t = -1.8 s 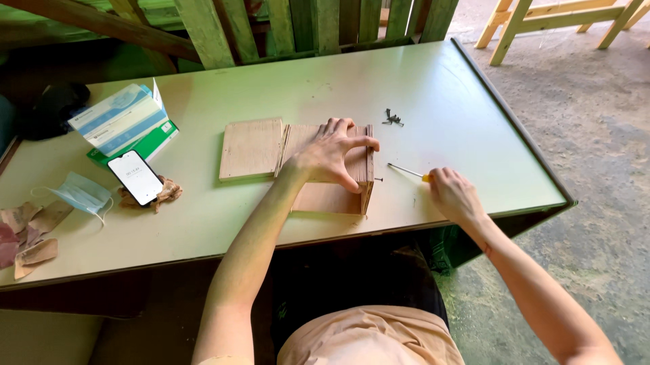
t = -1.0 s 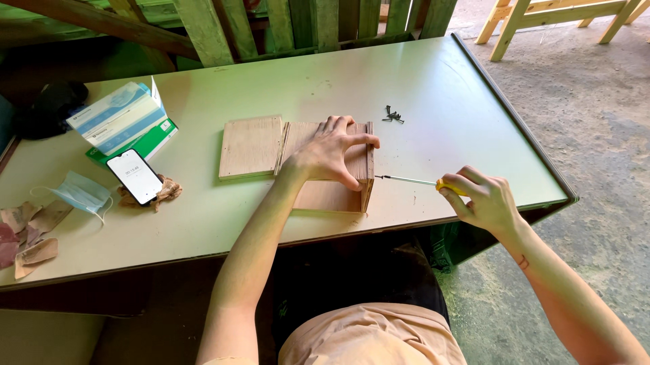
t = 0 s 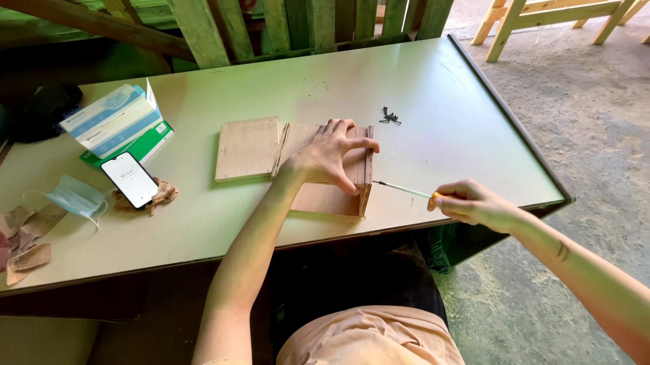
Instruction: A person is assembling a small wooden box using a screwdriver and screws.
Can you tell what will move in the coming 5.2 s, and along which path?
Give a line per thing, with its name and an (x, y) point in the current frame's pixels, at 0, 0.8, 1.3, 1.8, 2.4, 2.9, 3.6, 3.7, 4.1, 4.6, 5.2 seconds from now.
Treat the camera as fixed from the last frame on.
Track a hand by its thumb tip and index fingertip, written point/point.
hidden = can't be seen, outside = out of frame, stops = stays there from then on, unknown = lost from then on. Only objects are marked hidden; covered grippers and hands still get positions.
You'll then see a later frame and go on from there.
left hand: (356, 200)/(377, 150) (357, 199)/(379, 149) (358, 198)/(381, 146) (369, 137)/(354, 130) (377, 181)/(364, 133) (334, 175)/(354, 143) (332, 177)/(354, 142) (333, 178)/(354, 143) (338, 175)/(353, 139) (338, 172)/(353, 138) (357, 187)/(355, 142)
right hand: (431, 200)/(444, 216) (434, 194)/(437, 186) (430, 206)/(439, 216) (436, 201)/(434, 188) (430, 205)/(428, 205) (428, 208)/(428, 212) (420, 192)/(441, 225) (421, 193)/(440, 222) (436, 192)/(435, 187) (434, 200)/(432, 192) (432, 192)/(420, 205)

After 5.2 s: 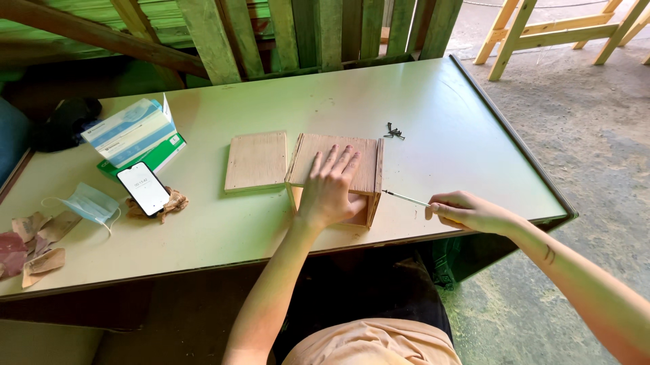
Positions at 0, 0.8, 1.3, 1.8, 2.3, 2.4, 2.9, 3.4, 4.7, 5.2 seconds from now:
small open wooden box: (335, 178) (333, 182) (326, 188) (334, 183) (335, 182) (335, 182) (335, 182) (335, 182) (330, 176) (327, 177)
yellow-handled screwdriver: (430, 206) (426, 193) stops
black screw: (385, 191) (381, 204) (368, 237) (366, 224) stops
left hand: (360, 199)/(359, 156) (374, 177)/(352, 155) (358, 219)/(344, 180) (364, 226)/(348, 200) (369, 219)/(354, 202) (369, 219)/(354, 202) (368, 219)/(355, 202) (365, 220)/(355, 204) (354, 217)/(346, 199) (353, 215)/(343, 200)
right hand: (434, 205)/(423, 218) (427, 200)/(424, 193) (424, 197)/(429, 186) (407, 206)/(405, 195) (401, 210)/(402, 197) (401, 210)/(402, 197) (401, 210)/(401, 200) (401, 209)/(399, 203) (393, 144)/(388, 142) (391, 144)/(392, 145)

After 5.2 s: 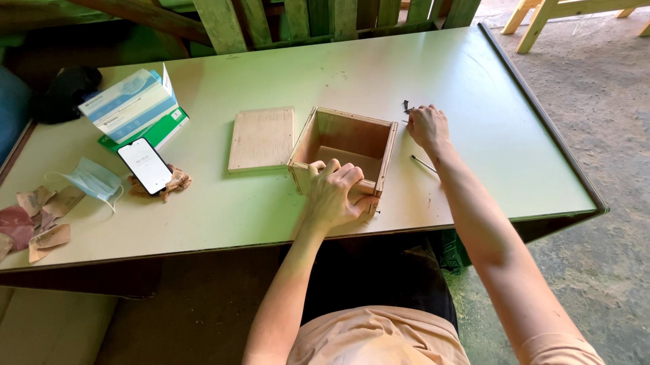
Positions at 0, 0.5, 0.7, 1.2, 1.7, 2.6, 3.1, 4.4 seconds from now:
yellow-handled screwdriver: (428, 166) (428, 166) (428, 166) (428, 166) (453, 181) (459, 211) (461, 209) (450, 201)
black screw: (405, 122) (395, 186) (393, 189) (388, 188) (393, 190) (396, 191) stops
left hand: (369, 201)/(359, 184) (374, 199)/(363, 184) (376, 200)/(364, 184) (375, 199)/(365, 182) (378, 201)/(365, 180) (384, 200)/(366, 180) stops
right hand: (412, 121)/(412, 122) (403, 189)/(399, 188) (405, 192)/(400, 191) (396, 192)/(395, 196) (455, 185)/(460, 175) (462, 208)/(459, 199) (463, 207)/(460, 198) (467, 206)/(469, 192)

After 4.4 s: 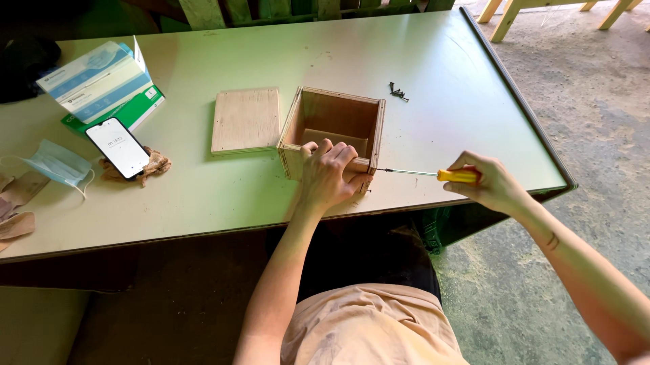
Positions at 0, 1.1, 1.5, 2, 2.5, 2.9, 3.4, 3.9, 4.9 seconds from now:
right hand: (447, 188)/(448, 174) (445, 175)/(447, 202) (444, 178)/(443, 179) (443, 169)/(444, 181) (440, 177)/(439, 170) (440, 178)/(441, 166) (437, 178)/(439, 167) (434, 178)/(436, 182) (433, 179)/(436, 191)

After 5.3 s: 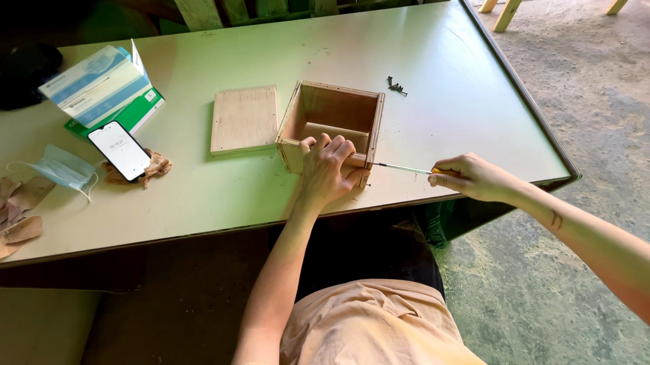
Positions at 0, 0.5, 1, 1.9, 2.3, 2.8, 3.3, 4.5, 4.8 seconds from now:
yellow-handled screwdriver: (432, 172) (429, 174) (429, 171) (433, 166) (429, 170) (432, 168) (434, 166) (430, 158) (428, 153)
left hand: (360, 175)/(351, 158) (362, 175)/(353, 155) (365, 174)/(352, 155) (366, 173)/(351, 155) (365, 172)/(351, 154) (358, 165)/(353, 155) (360, 163)/(355, 154) (351, 148)/(373, 145) (366, 149)/(373, 145)
right hand: (433, 179)/(435, 186) (430, 170)/(434, 195) (431, 169)/(441, 191) (431, 172)/(441, 173) (428, 168)/(440, 191) (431, 172)/(435, 179) (431, 174)/(435, 177) (425, 166)/(436, 165) (427, 162)/(432, 154)

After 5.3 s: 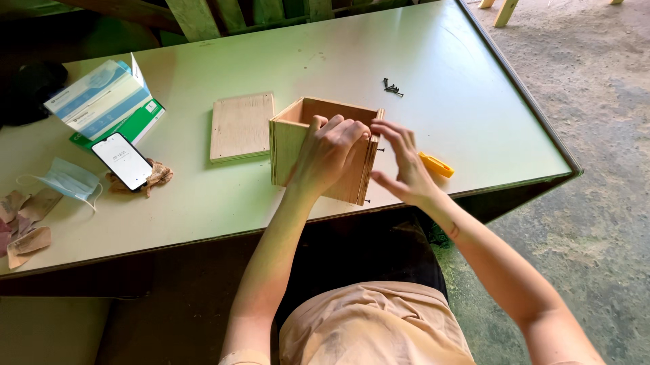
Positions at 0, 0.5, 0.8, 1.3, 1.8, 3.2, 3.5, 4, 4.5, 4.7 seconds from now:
small open wooden box: (326, 148) (319, 149) (317, 150) (316, 151) (313, 152) (317, 137) stops
yellow-handled screwdriver: (424, 158) (424, 158) (424, 158) (424, 158) (424, 158) (419, 158) (419, 177) stops
black screw: (367, 201) (362, 199) (358, 201) (354, 203) (352, 206) (353, 193) stops
black screw: (381, 150) (376, 142) (374, 144) (370, 148) hidden (357, 173) stops
left hand: (358, 140)/(361, 141) (363, 122)/(346, 131) (357, 119)/(342, 131) (346, 119)/(336, 134) (342, 126)/(334, 139) (355, 180)/(334, 166) (353, 178)/(335, 167) (354, 180)/(335, 168) stops
right hand: (367, 175)/(369, 126) (356, 155)/(362, 127) (355, 155)/(362, 130) (350, 158)/(361, 136) (346, 161)/(359, 143) (423, 169)/(428, 160) (424, 183)/(423, 177) (418, 186)/(421, 181) (420, 191)/(417, 182) (423, 186)/(425, 183)

